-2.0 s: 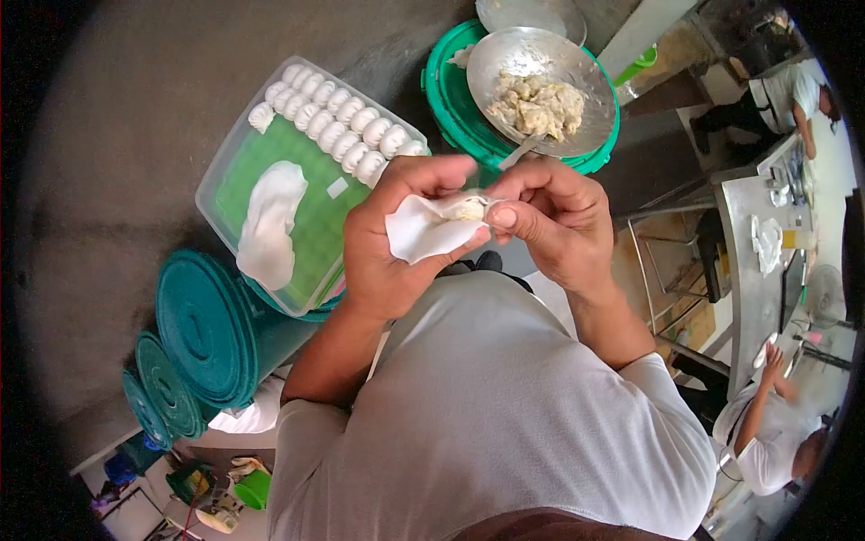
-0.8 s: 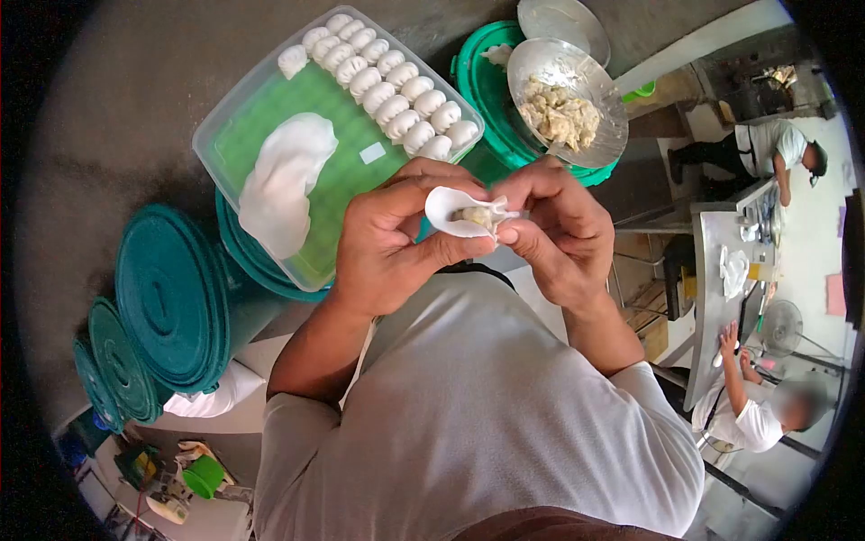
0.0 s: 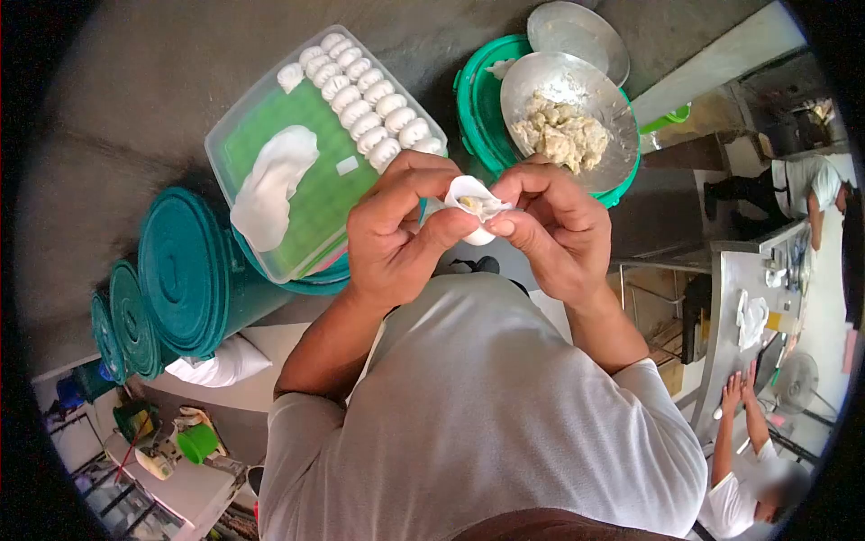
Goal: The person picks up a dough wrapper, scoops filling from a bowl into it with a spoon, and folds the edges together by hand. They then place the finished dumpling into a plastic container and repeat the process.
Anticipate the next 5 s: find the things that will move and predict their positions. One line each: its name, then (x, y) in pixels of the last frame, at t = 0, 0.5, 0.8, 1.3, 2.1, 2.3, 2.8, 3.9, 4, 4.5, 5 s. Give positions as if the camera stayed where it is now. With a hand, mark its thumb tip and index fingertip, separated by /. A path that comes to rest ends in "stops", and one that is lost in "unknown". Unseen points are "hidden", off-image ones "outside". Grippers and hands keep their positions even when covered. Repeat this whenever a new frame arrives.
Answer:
white dumpling: (474, 210) (565, 185) (549, 181) (415, 193) (330, 136) (309, 121) (296, 84) stops
left hand: (473, 217)/(465, 190) (569, 174)/(553, 153) (546, 178)/(540, 154) (394, 163)/(403, 143) (330, 145)/(327, 109) (310, 130)/(301, 96) (294, 87)/(290, 68) (221, 201)/(207, 191) (220, 210)/(207, 198) (260, 198)/(256, 170) (256, 188)/(258, 165)
right hand: (492, 222)/(499, 196) (579, 188)/(583, 168) (568, 176)/(568, 157) (428, 179)/(423, 163) (340, 112)/(356, 131) (344, 103)/(350, 123) (357, 119)/(363, 124) (259, 149)/(255, 137) (261, 155)/(259, 142) (265, 143)/(266, 138) (265, 174)/(277, 154)

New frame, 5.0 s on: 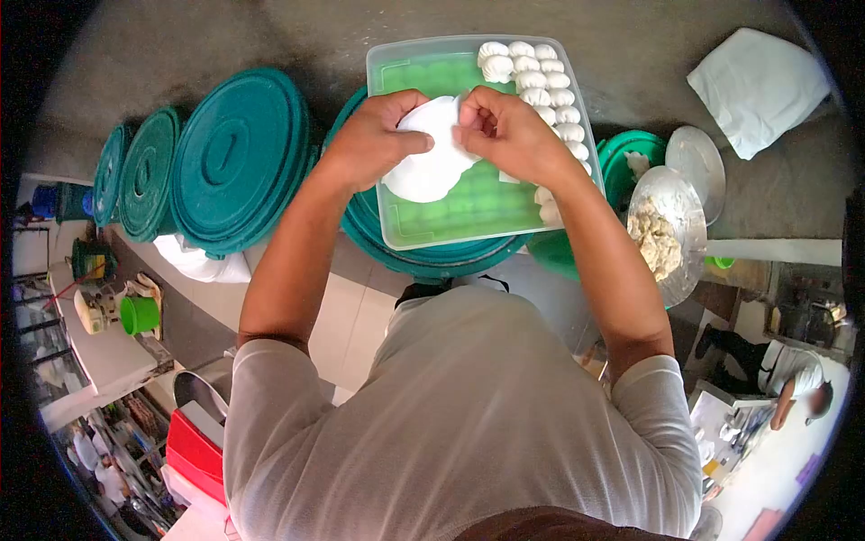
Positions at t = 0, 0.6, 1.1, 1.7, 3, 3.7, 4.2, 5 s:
white dumpling wrapper: hidden hidden hidden (437, 122) (677, 299) (662, 333) (655, 324) (653, 316)
stack of white dough wrappers: (430, 151) (426, 148) (424, 147) (423, 157) (455, 148) stops
left hand: (430, 143)/(441, 121) (433, 136)/(440, 116) (428, 134)/(437, 111) (418, 135)/(433, 108) (679, 292)/(684, 270) (643, 275)/(648, 269) (646, 265)/(652, 262) (649, 265)/(653, 265)
right hand: (450, 138)/(472, 127) (455, 136)/(464, 124) (457, 140)/(471, 124) (466, 118)/(465, 109) (702, 310)/(683, 279) (686, 339)/(675, 322) (680, 325)/(667, 311) (674, 317)/(665, 304)

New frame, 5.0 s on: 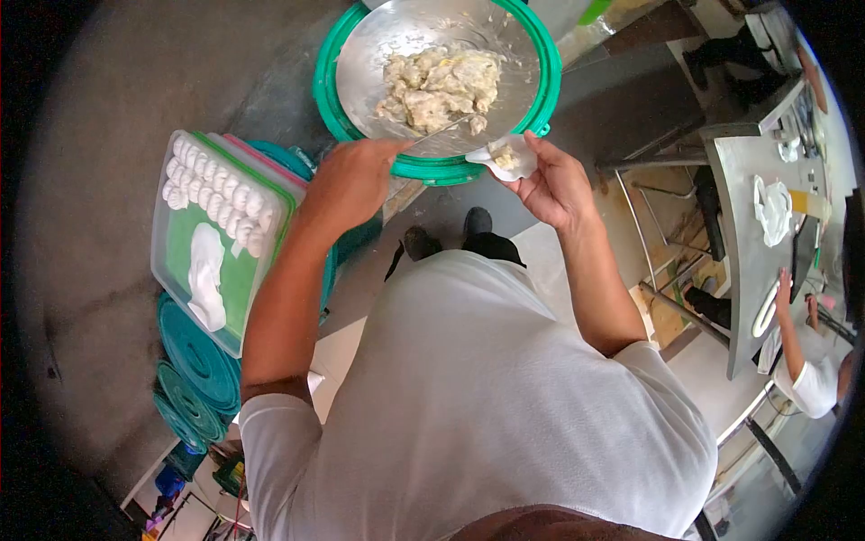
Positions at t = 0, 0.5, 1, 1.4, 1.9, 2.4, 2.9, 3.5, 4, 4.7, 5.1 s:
white dumpling wrapper: (504, 157) (511, 157) (513, 163) (522, 152) (510, 153) (510, 154) (486, 139) (402, 205) (277, 334) (234, 383) (232, 388)
flat metal spoon: (430, 135) (435, 133) (481, 166) (480, 160) (485, 165) (467, 156) (367, 167) stops
left hand: (388, 150)/(406, 135) (391, 155)/(408, 139) (422, 181)/(447, 163) (407, 182)/(435, 159) (417, 172)/(448, 152) (396, 171)/(426, 150) (468, 131)/(478, 125) (450, 243)/(413, 169) (319, 346)/(277, 311) (268, 391)/(229, 370) (255, 397)/(224, 372)
right hand: (532, 129)/(508, 128) (540, 127)/(514, 127) (544, 128)/(513, 130) (561, 125)/(526, 118) (547, 123)/(510, 121) (545, 120)/(509, 123) (501, 133)/(487, 113) (456, 226)/(449, 134) (329, 336)/(308, 294) (257, 385)/(244, 381) (249, 394)/(232, 389)

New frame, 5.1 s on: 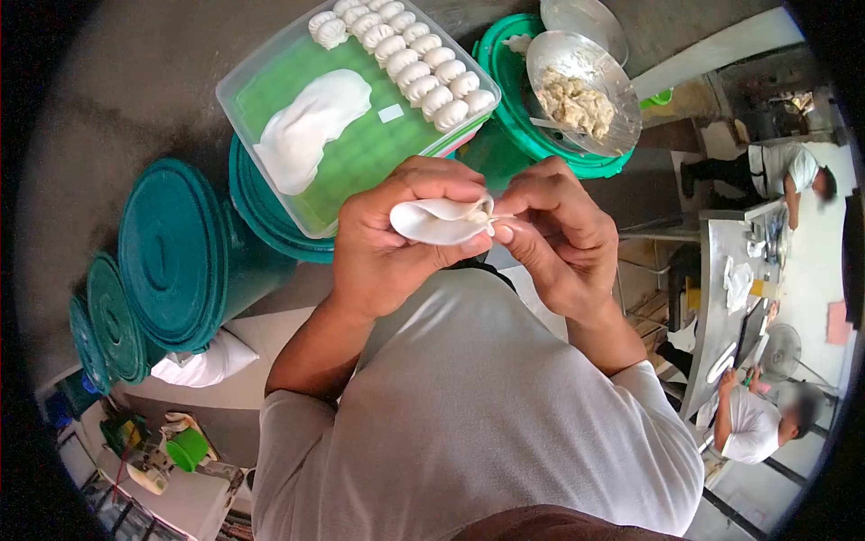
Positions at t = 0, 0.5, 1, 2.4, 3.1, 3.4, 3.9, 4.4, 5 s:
white dumpling wrapper: (443, 219) (446, 214) (485, 198) (606, 131) (420, 61) (373, 58) (340, 43) stops
left hand: (482, 242)/(472, 182) (475, 238)/(466, 193) (501, 215)/(494, 171) (601, 120)/(602, 101) (428, 65)/(424, 31) (375, 61)/(370, 37) (342, 44)/(340, 26) (345, 48)/(321, 28) (248, 112)/(234, 110)
right hand: (493, 229)/(493, 204) (489, 221)/(491, 203) (514, 210)/(520, 191) (615, 123)/(613, 106) (439, 38)/(444, 61) (406, 40)/(411, 61) (415, 37)/(420, 43) (434, 45)/(438, 51) (295, 90)/(284, 85)

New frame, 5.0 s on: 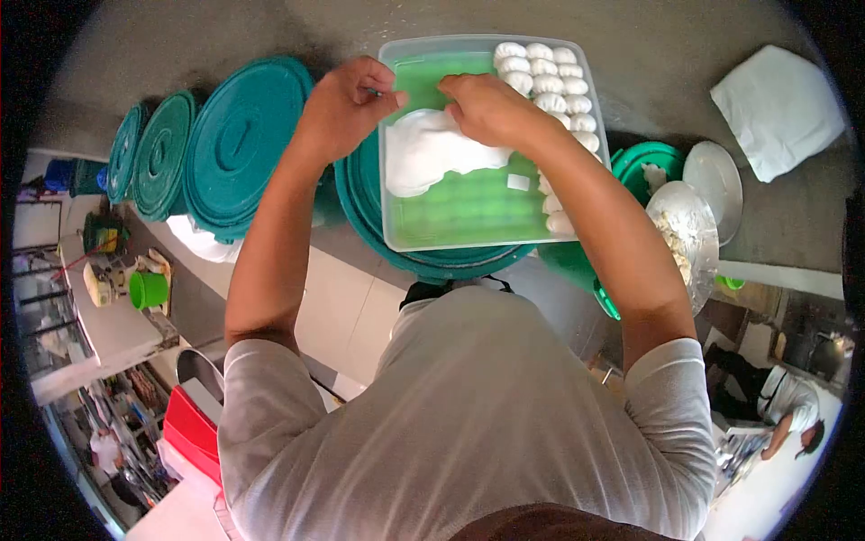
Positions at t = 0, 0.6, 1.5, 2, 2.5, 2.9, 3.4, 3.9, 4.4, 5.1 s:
white dumpling wrapper: hidden hidden hidden (420, 128) (536, 117) (568, 200) (663, 330) (658, 364) (661, 352) (666, 341)
stack of white dough wrappers: (439, 149) (449, 137) (418, 143) (418, 159) (431, 146) (425, 138) stops
flat metal spoon: (634, 271) (634, 271) (634, 271) (634, 271) (634, 271) (634, 271) (634, 271) (648, 283) (661, 294) (676, 327)
left hand: (403, 97)/(391, 84) (405, 142)/(423, 102) (408, 141)/(416, 118) (412, 139)/(421, 117) (383, 142)/(374, 101) (563, 205)/(573, 187) (668, 312)/(678, 289) (667, 289)/(672, 279) (663, 289)/(665, 287) (664, 323)/(671, 322)
right hand: (454, 104)/(446, 90) (471, 97)/(467, 94) (440, 131)/(456, 117) (441, 121)/(454, 122) (546, 100)/(540, 92) (614, 206)/(602, 188) (686, 329)/(675, 310) (673, 361)/(663, 354) (681, 349)/(670, 339) (688, 340)/(677, 328)

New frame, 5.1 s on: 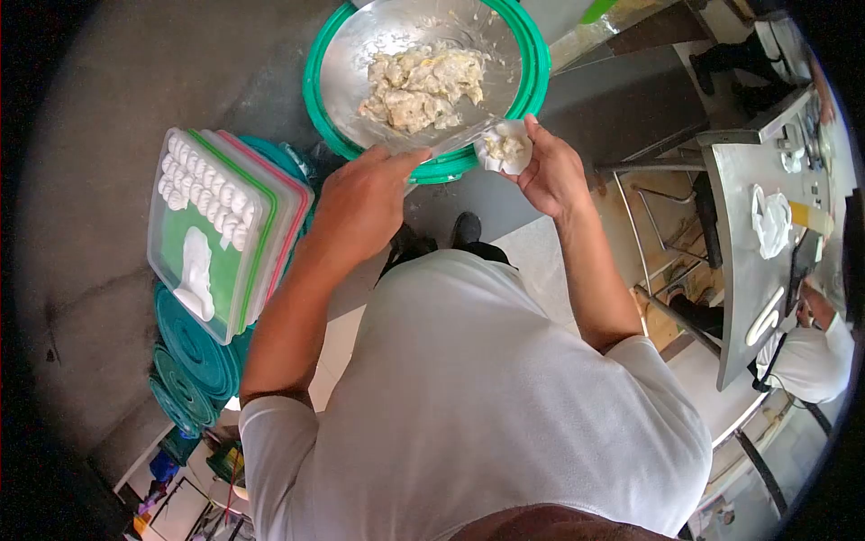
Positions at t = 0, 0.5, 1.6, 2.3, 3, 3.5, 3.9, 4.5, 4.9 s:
white dumpling wrapper: (504, 147) (510, 149) (504, 144) (512, 155) (421, 147) (390, 188) (395, 203) (391, 216) (380, 227)
flat metal spoon: (453, 141) (454, 158) (464, 157) (413, 137) (364, 152) (308, 173) stops
left hand: (400, 173)/(424, 151) (399, 182)/(423, 162) (413, 204)/(435, 177) (374, 165)/(395, 150) (400, 169)/(407, 135) (439, 226)/(400, 138) (450, 225)/(419, 161) (445, 227)/(415, 168) (444, 242)/(411, 185)
right hand: (531, 114)/(503, 120) (544, 122)/(514, 120) (534, 114)/(506, 113) (538, 128)/(509, 129) (448, 183)/(435, 124) (446, 209)/(438, 114) (455, 207)/(446, 119) (459, 190)/(454, 176) (448, 214)/(442, 197)

